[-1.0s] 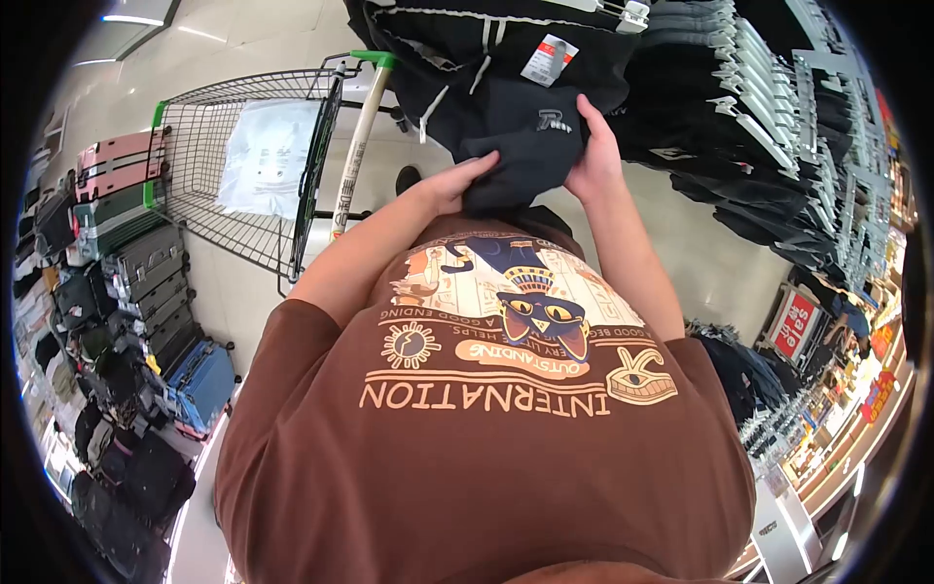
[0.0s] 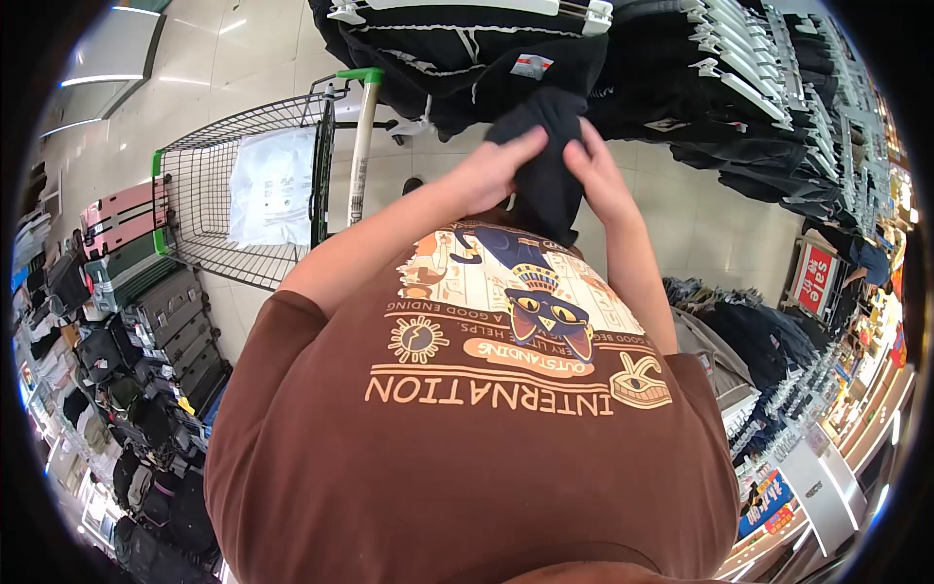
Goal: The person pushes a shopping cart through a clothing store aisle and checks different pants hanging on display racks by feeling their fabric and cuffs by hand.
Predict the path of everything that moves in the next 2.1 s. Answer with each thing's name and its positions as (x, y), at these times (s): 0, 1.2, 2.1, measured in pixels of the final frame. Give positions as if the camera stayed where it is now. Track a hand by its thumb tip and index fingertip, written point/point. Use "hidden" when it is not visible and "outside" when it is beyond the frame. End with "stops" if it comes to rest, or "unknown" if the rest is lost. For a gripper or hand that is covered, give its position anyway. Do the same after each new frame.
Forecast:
black jogger pants with white drawstring: (537, 117) (549, 119) (537, 140)
left hand: (540, 130)/(556, 133) (546, 198)/(543, 128) (513, 151)/(533, 150)
right hand: (562, 139)/(550, 123) (551, 184)/(564, 117) (567, 174)/(563, 163)

